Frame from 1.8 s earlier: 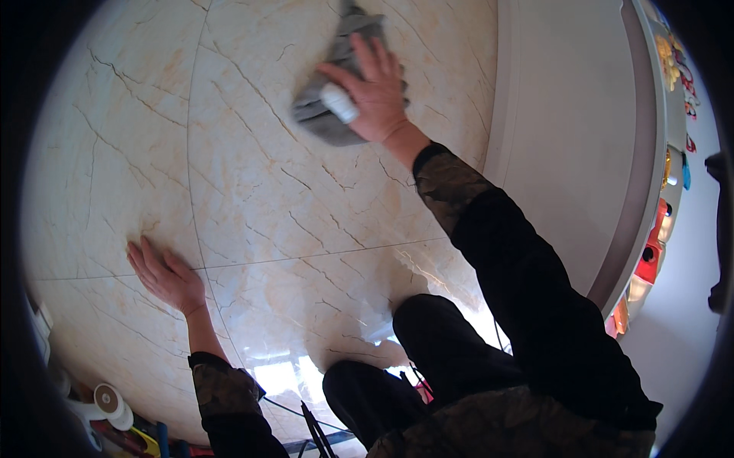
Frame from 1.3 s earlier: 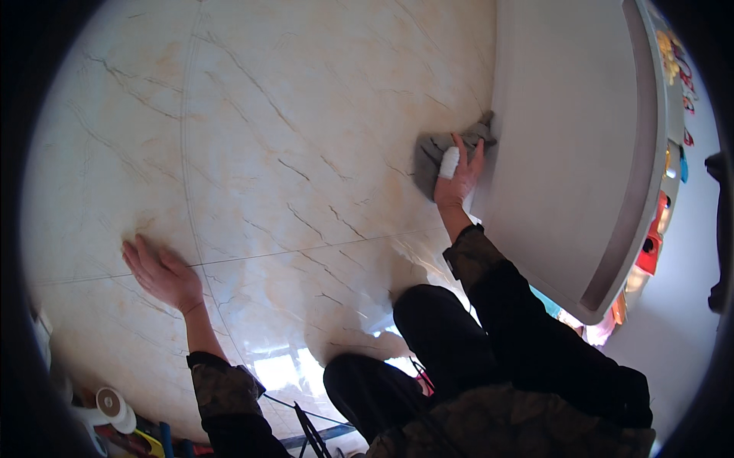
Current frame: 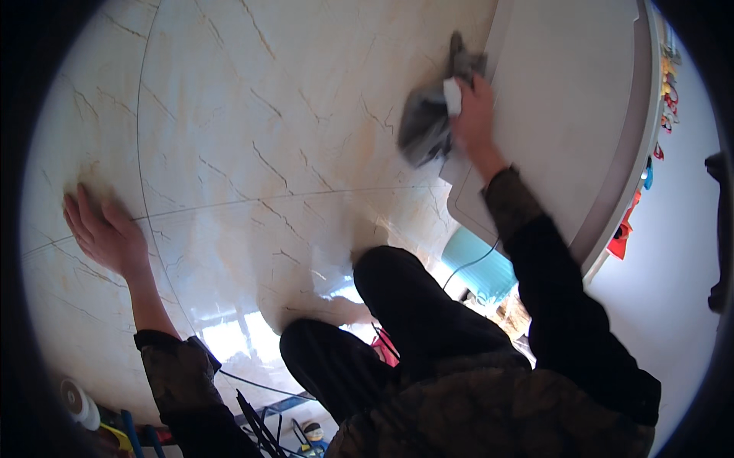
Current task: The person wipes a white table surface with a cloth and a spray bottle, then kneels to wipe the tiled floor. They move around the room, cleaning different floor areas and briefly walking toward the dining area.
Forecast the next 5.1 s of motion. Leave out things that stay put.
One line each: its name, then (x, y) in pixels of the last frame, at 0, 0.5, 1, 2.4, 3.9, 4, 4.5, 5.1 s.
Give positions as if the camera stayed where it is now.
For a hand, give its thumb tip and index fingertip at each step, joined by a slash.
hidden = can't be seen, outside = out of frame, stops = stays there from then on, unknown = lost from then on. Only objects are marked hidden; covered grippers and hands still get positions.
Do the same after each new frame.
gray cleaning cloth: (436, 111) (413, 156) (403, 173) (384, 193) (291, 220) (286, 220) (271, 259) (440, 111)
right hand: (456, 108)/(458, 86) (421, 164)/(436, 149) (414, 172)/(428, 167) (387, 187)/(411, 176) (296, 254)/(278, 219) (280, 258)/(263, 220) (275, 288)/(254, 287) (444, 122)/(433, 109)

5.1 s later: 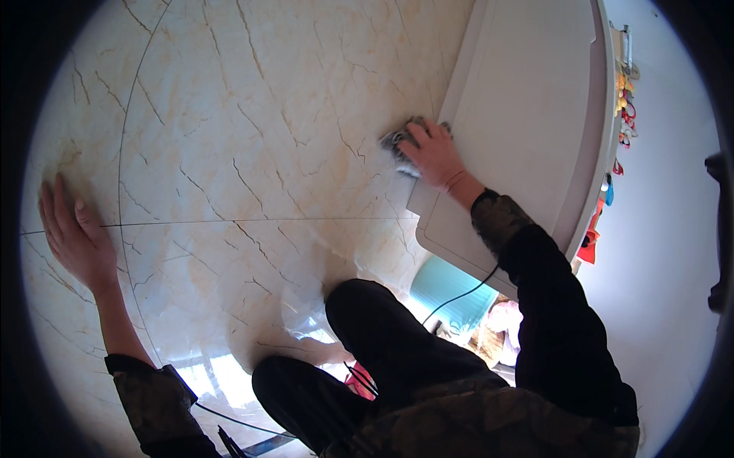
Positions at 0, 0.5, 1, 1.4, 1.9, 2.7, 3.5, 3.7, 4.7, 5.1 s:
gray cleaning cloth: (408, 145) (420, 116) (422, 103) (435, 99) (434, 102) (407, 181) (384, 227) (384, 227) (422, 118) (433, 94)
left hand: (81, 202)/(62, 169) (79, 202)/(60, 172) (84, 208)/(59, 178) (81, 208)/(60, 175) (75, 208)/(57, 178) (80, 198)/(63, 171) (75, 190)/(57, 165) (79, 184)/(58, 165) (413, 123)/(410, 96) (433, 118)/(439, 100)
right hand: (412, 156)/(402, 144) (425, 130)/(425, 110) (433, 115)/(437, 95) (430, 104)/(446, 83) (428, 113)/(432, 77) (414, 201)/(410, 161) (410, 257)/(414, 227) (471, 303)/(474, 271) (536, 358)/(541, 342) (587, 324)/(596, 296)

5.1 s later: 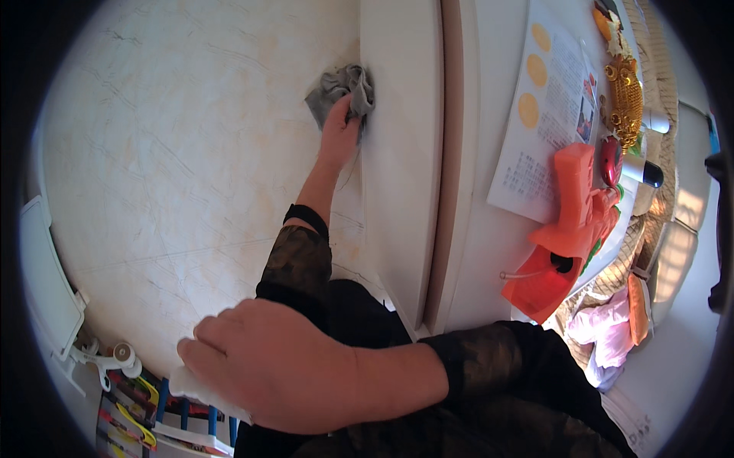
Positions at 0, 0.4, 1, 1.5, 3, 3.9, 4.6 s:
gray cleaning cloth: (342, 96) (344, 153) (352, 222) (287, 243) (233, 283) (167, 309) (100, 280)
left hand: (358, 118)/(359, 95) (356, 176)/(355, 155) (366, 249)/(365, 229) (282, 256)/(270, 239) (247, 275)/(219, 279) (148, 311)/(145, 279) (77, 278)/(90, 245)
right hand: (230, 382)/(206, 351) (225, 360)/(210, 339) (236, 292)/(210, 258) (244, 267)/(208, 226) (224, 283)/(198, 231) (245, 189)/(231, 149) (274, 160)/(256, 109)

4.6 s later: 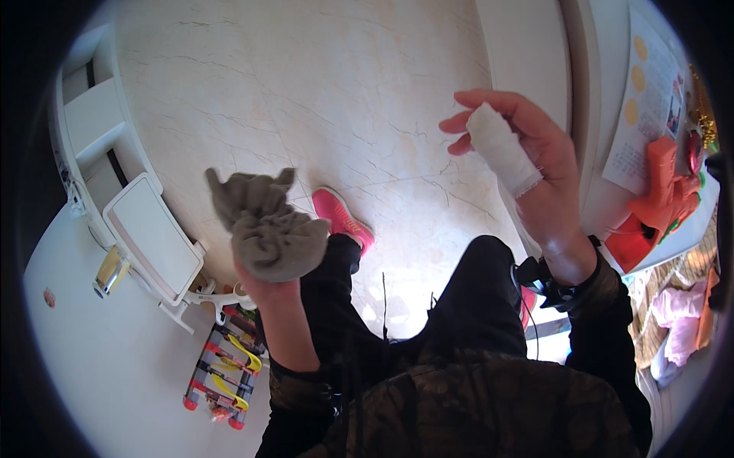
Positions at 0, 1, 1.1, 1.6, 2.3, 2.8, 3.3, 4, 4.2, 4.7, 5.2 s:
gray cleaning cloth: (268, 226) (323, 289) (275, 305) (102, 310) hidden hidden hidden hidden hidden hidden hidden
left hand: (239, 228)/(251, 198) (302, 275)/(313, 241) (256, 284)/(262, 268) (91, 304)/(92, 284) unknown
right hand: (482, 141)/(461, 102) (510, 396)/(517, 381) (531, 429)/(535, 422) (564, 358)/(564, 362) unknown

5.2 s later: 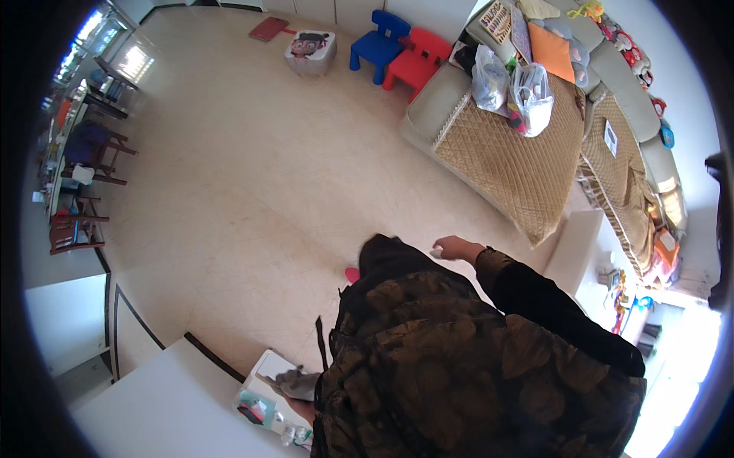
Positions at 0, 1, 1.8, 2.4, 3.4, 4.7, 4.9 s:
gray cleaning cloth: (294, 384) (177, 352) (102, 326) (90, 321) (63, 206) (95, 98) (95, 98)
left hand: (275, 381)/(284, 382) (171, 363)/(167, 355) (98, 333)/(97, 330) (89, 327)/(87, 323) (60, 205)/(61, 200) (89, 101)/(93, 97) (89, 101)/(94, 97)
right hand: (431, 255)/(434, 247) (234, 155)/(232, 154) (169, 197)/(174, 195) (112, 218)/(119, 213) (132, 170)/(139, 171) (182, 62)/(189, 58) (180, 40)/(184, 40)

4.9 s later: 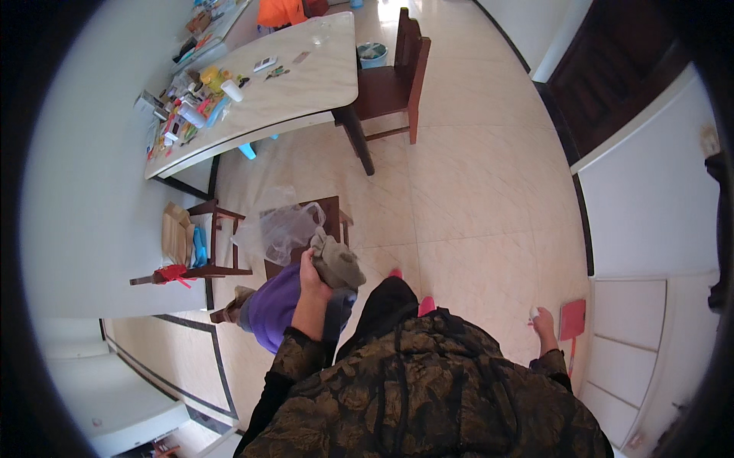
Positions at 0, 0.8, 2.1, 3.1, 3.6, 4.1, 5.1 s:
gray cleaning cloth: (336, 261) (331, 159) (370, 190) hidden hidden (425, 30) (400, 5)
left hand: (314, 245)/(329, 238) (314, 144)/(313, 149) (363, 175)/(358, 176) (437, 97)/(434, 101) (447, 73)/(444, 78) (421, 25)/(418, 29) (390, 1)/(386, 5)
right hand: (530, 315)/(530, 310) (507, 276)/(504, 270) (540, 221)/(540, 223) (552, 136)/(550, 138) (530, 51)/(529, 53) (514, 34)/(512, 37) outside

